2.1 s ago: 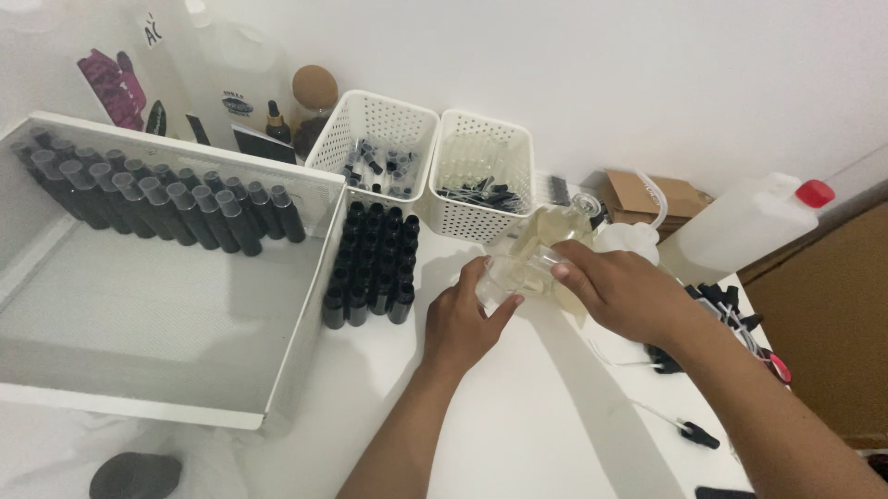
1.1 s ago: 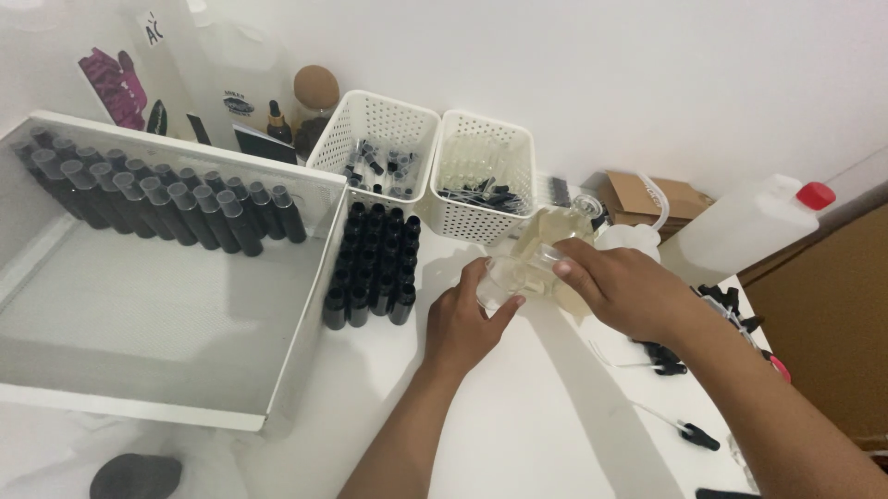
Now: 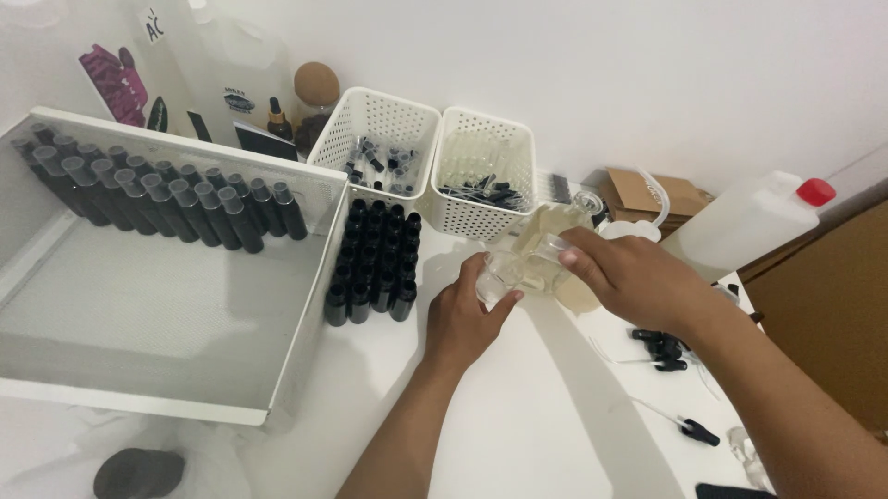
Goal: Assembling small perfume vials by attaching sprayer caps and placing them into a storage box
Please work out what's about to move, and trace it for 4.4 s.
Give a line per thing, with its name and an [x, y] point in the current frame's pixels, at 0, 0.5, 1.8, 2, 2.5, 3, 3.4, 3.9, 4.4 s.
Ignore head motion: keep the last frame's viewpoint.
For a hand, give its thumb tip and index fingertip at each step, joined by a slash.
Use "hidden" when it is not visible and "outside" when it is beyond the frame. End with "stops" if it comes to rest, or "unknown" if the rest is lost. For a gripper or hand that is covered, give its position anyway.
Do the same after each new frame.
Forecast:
clear plastic graduated cylinder: [556, 249] [556, 249] [548, 248] [536, 250] [521, 269] [564, 281] [538, 220] [559, 211] [559, 211]
small clear beaker: [497, 279] [497, 279] [497, 278] [496, 277] [498, 277] [487, 271] [474, 274] [490, 280] [566, 293]
left hand: [518, 297]/[485, 259] [518, 297]/[486, 260] [517, 295]/[486, 258] [517, 295]/[487, 259] [511, 295]/[491, 257] [508, 285]/[471, 252] [499, 283]/[463, 247] [517, 290]/[477, 256] [559, 353]/[524, 266]
right hand: [571, 253]/[566, 258] [572, 249]/[567, 259] [560, 244]/[563, 257] [547, 251]/[554, 262] [532, 271]/[542, 270] [546, 251]/[547, 243] [526, 214]/[545, 195] [514, 280]/[545, 240] [546, 309]/[566, 274]

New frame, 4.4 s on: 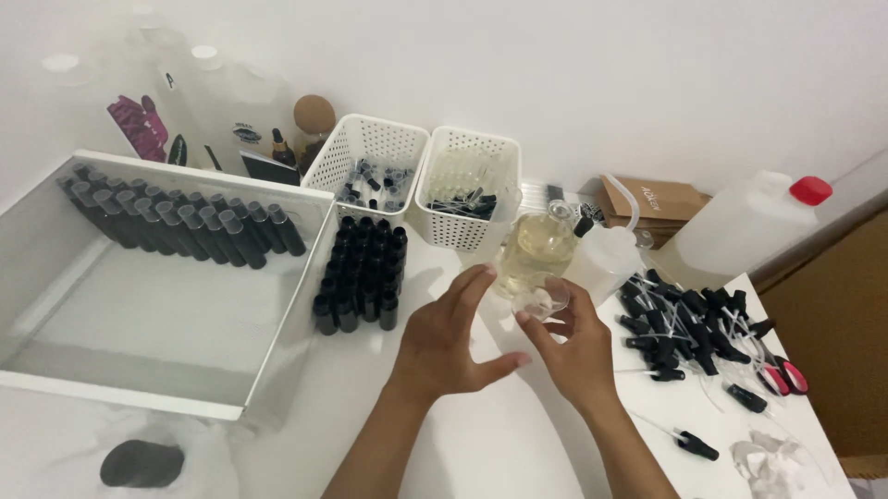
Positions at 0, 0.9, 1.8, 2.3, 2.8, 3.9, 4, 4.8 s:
small clear beaker: [544, 301] [550, 319] [600, 267] [573, 236] [555, 226] [541, 217] [542, 217] [535, 211]
black perfume vial: [347, 312] [346, 313] [505, 261] [500, 253] [502, 249] [498, 245] stops
left hand: [529, 359]/[489, 275] [358, 339]/[354, 336] [520, 250]/[522, 239] [509, 254]/[508, 224] [511, 255]/[510, 226] [504, 250]/[509, 223] [504, 250]/[509, 222] [500, 244]/[504, 217]
right hand: [524, 317]/[545, 282] [536, 342]/[552, 301] [594, 284]/[613, 225] [571, 257]/[590, 196] [558, 248]/[563, 188] [554, 240]/[535, 185] [555, 238]/[537, 184] [553, 230]/[527, 179]

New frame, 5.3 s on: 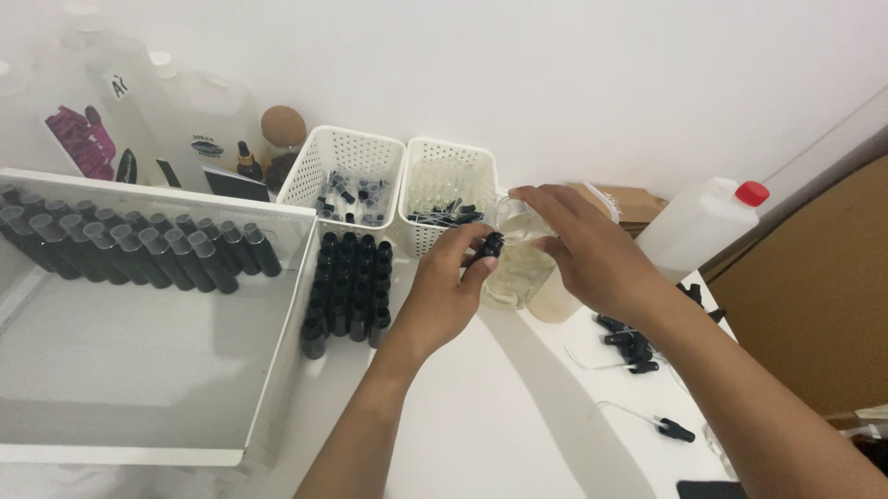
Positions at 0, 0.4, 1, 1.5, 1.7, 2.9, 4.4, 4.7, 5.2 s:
small clear beaker: [523, 222] [521, 220] [515, 217] [513, 214] [512, 212] [501, 209] [551, 381] stops
black perfume vial: [484, 252] [484, 251] [481, 249] [480, 247] [479, 247] [471, 245] [450, 235] [455, 238] [466, 242]
black sprayer with dip tube: [674, 430] [674, 430] [674, 430] [674, 430] [674, 430] [674, 430] hidden [682, 431] [739, 305]
left hand: [490, 254]/[494, 226] [490, 256]/[492, 227] [487, 255]/[488, 227] [485, 253]/[488, 225] [483, 252]/[487, 225] [474, 249]/[478, 224] [455, 239]/[451, 213] [459, 243]/[455, 217] [474, 248]/[467, 220]
right hand: [541, 238]/[511, 192] [540, 237]/[509, 189] [538, 234]/[506, 190] [539, 234]/[504, 190] [537, 231]/[502, 190] [551, 232]/[483, 194] [581, 423]/[584, 350] [670, 455]/[664, 418] [698, 316]/[725, 293]

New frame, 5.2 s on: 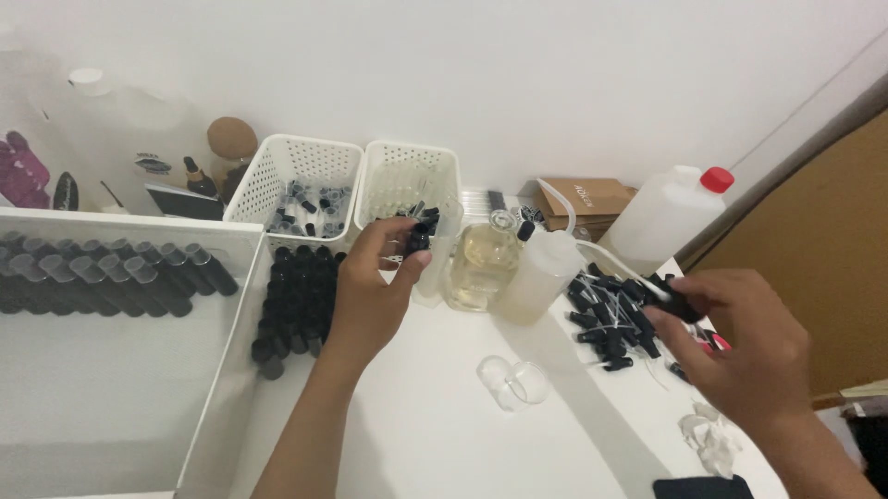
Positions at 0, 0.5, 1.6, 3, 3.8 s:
black perfume vial: [415, 248] [398, 248] [332, 234] [426, 247] [434, 253]
black sprayer with dip tube: [676, 304] [517, 254] [330, 208] [439, 212] [466, 207]
left hand: [422, 253]/[415, 224] [414, 249]/[409, 223] [357, 220]/[338, 202] [426, 258]/[429, 237] [449, 255]/[448, 243]
right hand: [654, 311]/[679, 286] [514, 258]/[512, 239] [325, 166]/[389, 207] [431, 239]/[427, 221] [453, 237]/[426, 220]

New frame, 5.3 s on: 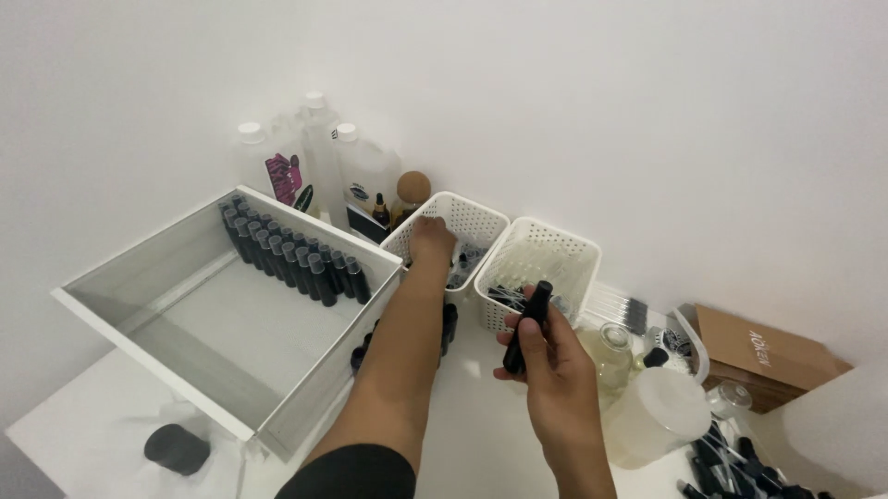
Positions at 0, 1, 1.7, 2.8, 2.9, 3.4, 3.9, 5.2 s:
black perfume vial: [522, 344] [518, 352] [487, 354] [463, 309] [411, 272] [331, 290] [343, 292] [346, 295]
black sprayer with dip tube: [540, 297] [526, 301] [475, 311] [458, 275] [404, 240] hidden hidden hidden
small clear vial cap: hidden [438, 238] [470, 279] [458, 269] [404, 235] hidden hidden [343, 275]
left hand: [444, 255]/[443, 244] [438, 233]/[450, 242] [475, 268]/[453, 265] [472, 287]/[478, 271] [416, 252]/[416, 234] [334, 278]/[340, 264] [328, 274]/[340, 266] [519, 373]/[520, 351]
right hand: [530, 322]/[529, 289] [519, 329]/[511, 297] [485, 334]/[479, 324] [549, 331]/[518, 297] [564, 322]/[519, 304] [573, 317]/[529, 312] [593, 317]/[546, 309] [576, 378]/[634, 329]

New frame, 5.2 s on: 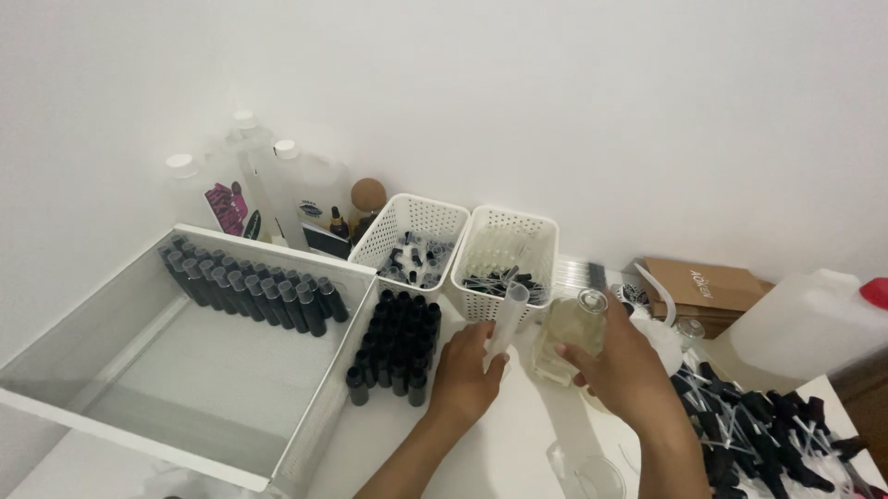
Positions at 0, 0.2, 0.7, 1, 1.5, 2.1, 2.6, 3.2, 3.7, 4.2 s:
clear plastic graduated cylinder: [505, 327] [507, 338] [509, 345] [511, 346] [517, 339] stops
glass bottle of yellowish perfume: [570, 337] [567, 337] [553, 353] [555, 357] [549, 370] [578, 368] [578, 375] [582, 375] [589, 373] [593, 374]
left hand: [501, 355]/[498, 335] [496, 380]/[492, 359] [499, 388]/[491, 364] [495, 384]/[488, 354] [490, 387]/[490, 360] [490, 387]/[491, 361] [492, 388]/[492, 358] [491, 388]/[493, 364] [489, 389]/[493, 366] [492, 390]/[493, 358]
right hand: [558, 347]/[598, 291] [555, 349]/[598, 304] [542, 365]/[589, 337] [533, 385]/[591, 333] [526, 394]/[586, 331] [571, 388]/[611, 307] [565, 397]/[565, 307] [567, 392]/[557, 300] [576, 389]/[559, 296] [583, 392]/[558, 300]

